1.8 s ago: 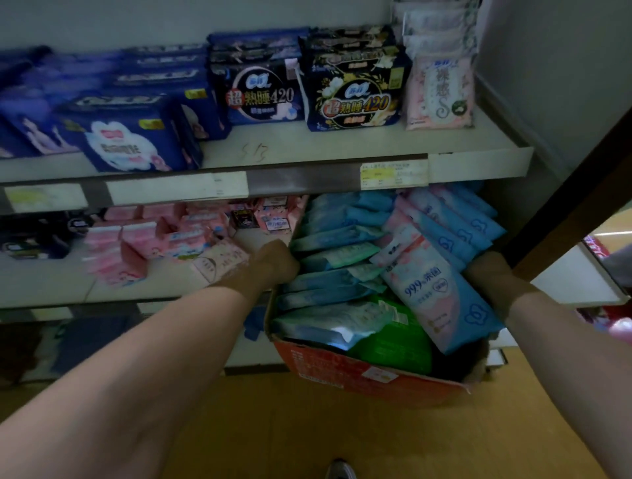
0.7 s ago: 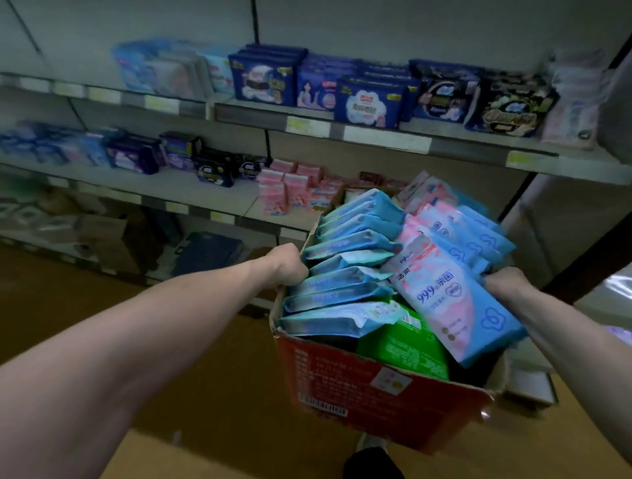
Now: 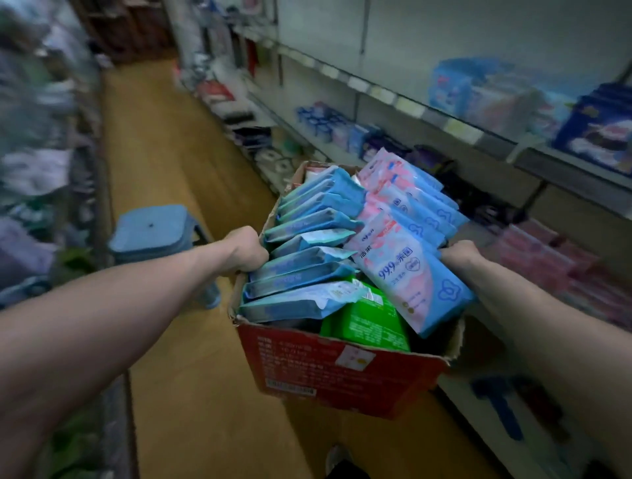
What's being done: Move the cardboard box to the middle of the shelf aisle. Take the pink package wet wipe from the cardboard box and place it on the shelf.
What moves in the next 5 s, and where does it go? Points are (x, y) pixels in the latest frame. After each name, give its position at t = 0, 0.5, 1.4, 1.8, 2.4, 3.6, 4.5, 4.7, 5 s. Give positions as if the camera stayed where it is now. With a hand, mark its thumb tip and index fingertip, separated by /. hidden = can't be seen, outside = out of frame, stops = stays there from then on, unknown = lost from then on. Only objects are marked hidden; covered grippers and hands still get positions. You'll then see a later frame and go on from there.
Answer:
red cardboard box: (348, 311) (255, 260) (173, 229) (158, 231) (155, 233) (152, 240) stops
pink and blue wet wipe pack: (408, 272) (408, 272) (408, 272) (408, 272) (408, 272) (408, 272) (141, 176) stops
pink and blue wet wipe pack: (400, 222) (400, 222) (400, 222) (400, 222) (400, 222) (400, 222) (400, 222) (400, 222) (133, 168)
left hand: (259, 252)/(255, 260) (145, 214)/(143, 219) (79, 193)/(78, 192) (78, 197)/(74, 194) (87, 210)/(84, 210) (108, 161)/(104, 164) (132, 173)/(136, 165) (127, 171)/(131, 170) (121, 174)/(129, 173)
right hand: (437, 257)/(442, 259) (288, 181)/(289, 181) (173, 151)/(177, 151) (159, 161)/(165, 162) (159, 174)/(163, 173) (150, 156)/(150, 158) (139, 173)/(146, 174) (137, 160)/(143, 167) (141, 169)/(144, 170)

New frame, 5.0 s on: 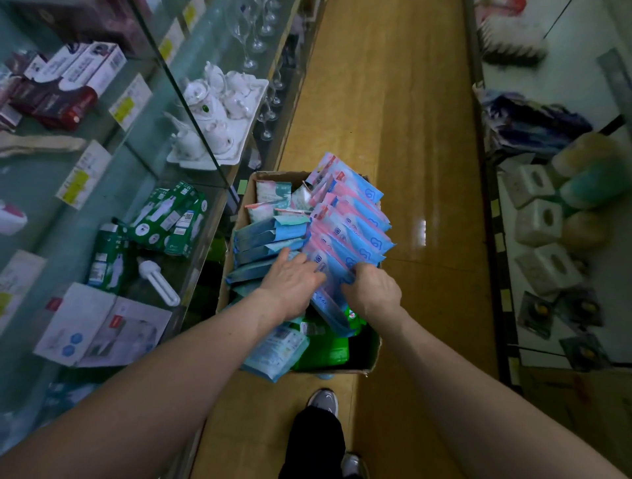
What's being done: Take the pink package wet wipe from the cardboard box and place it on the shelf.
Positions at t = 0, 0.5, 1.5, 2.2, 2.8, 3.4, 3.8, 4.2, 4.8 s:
pink and blue wet wipe pack: (331, 301) (335, 287) outside hidden hidden hidden hidden hidden hidden
pink and blue wet wipe pack: (334, 267) (344, 258) outside hidden hidden hidden hidden hidden hidden
left hand: (308, 286)/(323, 275) (314, 270)/(322, 265) outside unknown
right hand: (347, 282)/(352, 278) (352, 276)/(352, 273) outside unknown

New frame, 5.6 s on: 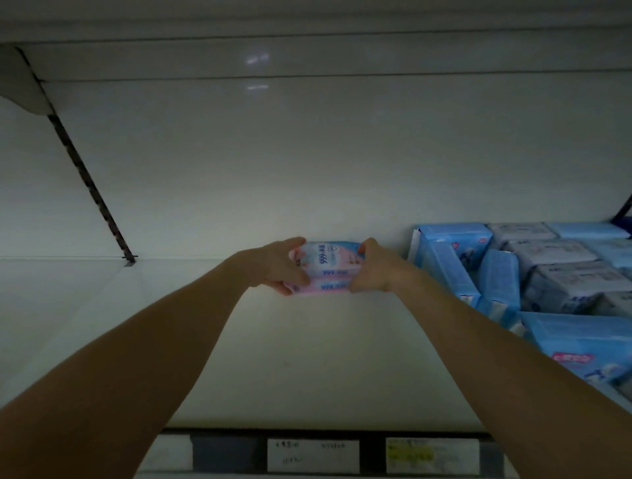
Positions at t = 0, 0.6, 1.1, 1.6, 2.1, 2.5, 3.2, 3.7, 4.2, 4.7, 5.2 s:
pink and blue wet wipe pack: (328, 260) (351, 259) (354, 260) (357, 260) (349, 264) (345, 265) (341, 280) stops
pink and blue wet wipe pack: (328, 285) (350, 282) (353, 283) (355, 282) (347, 284) (343, 285) stops
left hand: (307, 286)/(305, 248) (323, 273)/(326, 247) (324, 272)/(321, 241) (326, 274)/(323, 245) (318, 274)/(318, 247) (308, 278)/(312, 246) (82, 394)/(68, 369) unknown
right hand: (349, 290)/(361, 257) (385, 278)/(383, 249) (386, 273)/(384, 249) (383, 270)/(382, 248) (378, 273)/(371, 251) (367, 277)/(366, 249) (117, 392)/(123, 362) unknown

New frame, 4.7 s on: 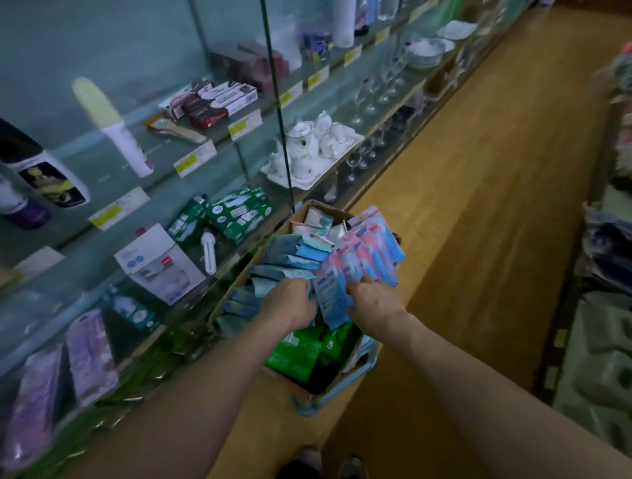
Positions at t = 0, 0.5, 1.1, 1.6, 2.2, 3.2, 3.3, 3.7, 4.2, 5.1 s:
pink and blue wet wipe pack: (331, 294) (325, 281) (331, 303) (321, 314) (384, 241) hidden hidden hidden hidden hidden
pink and blue wet wipe pack: (351, 272) (351, 272) (349, 268) (341, 276) (428, 250) hidden hidden hidden hidden hidden
left hand: (315, 300)/(309, 295) (317, 297)/(320, 297) (329, 296)/(331, 302) (318, 308)/(316, 304) (391, 236)/(375, 217) unknown
right hand: (353, 300)/(349, 284) (331, 297)/(344, 272) (357, 269)/(360, 278) (332, 284)/(351, 277) (438, 244)/(452, 243) unknown

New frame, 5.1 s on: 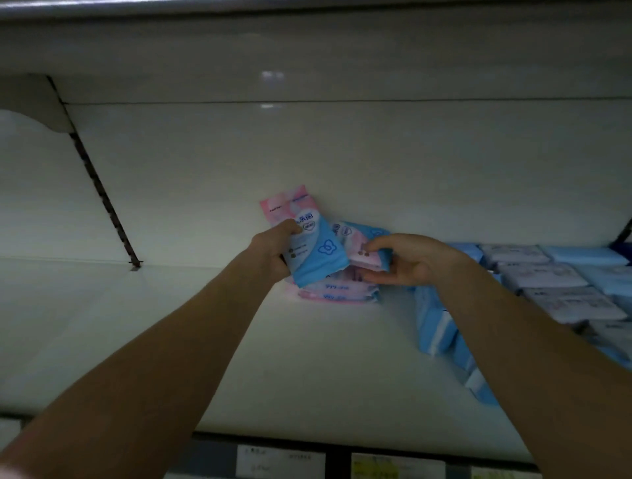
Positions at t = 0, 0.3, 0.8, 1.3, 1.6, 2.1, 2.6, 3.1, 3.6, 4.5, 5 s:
pink and blue wet wipe pack: (306, 239) (298, 251) (295, 248) (339, 235) (338, 248) (335, 252) (336, 254) (334, 255) (326, 256) (328, 274) hidden
pink and blue wet wipe pack: (360, 247) (351, 253) (337, 274) (337, 274) (337, 274) (337, 274) (337, 274) (337, 274) (337, 274) (337, 274) hidden
left hand: (306, 232)/(308, 234) (294, 243)/(305, 249) (294, 237)/(299, 242) (300, 232)/(297, 236) (294, 252)/(291, 251) (312, 240)/(294, 257) (325, 251)/(313, 266) (315, 249)/(319, 244) (314, 248)/(310, 247) (48, 356)/(24, 340) unknown
right hand: (362, 253)/(360, 253) (359, 258)/(367, 259) (365, 242)/(377, 242) (374, 239)/(372, 233) (369, 257)/(366, 248) (350, 255)/(366, 249) (352, 255)/(367, 253) (339, 261)/(353, 240) (338, 261)/(348, 252) (95, 347)/(94, 324) unknown

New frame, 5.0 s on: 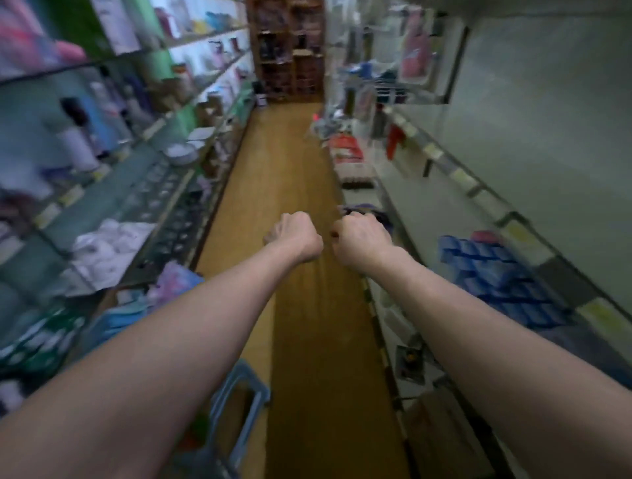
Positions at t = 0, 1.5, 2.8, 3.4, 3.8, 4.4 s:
pink and blue wet wipe pack: hidden (161, 323) (144, 318) (188, 239) (293, 215) outside
pink and blue wet wipe pack: hidden (172, 293) (171, 298) (217, 232) (323, 215) outside
left hand: (320, 234)/(304, 222) (154, 316)/(150, 318) (143, 312)/(138, 318) (190, 232)/(186, 236) (297, 206)/(297, 207) outside
right hand: (337, 235)/(335, 230) (170, 312)/(177, 301) (170, 298)/(180, 294) (212, 236)/(225, 234) (323, 220)/(332, 220) outside

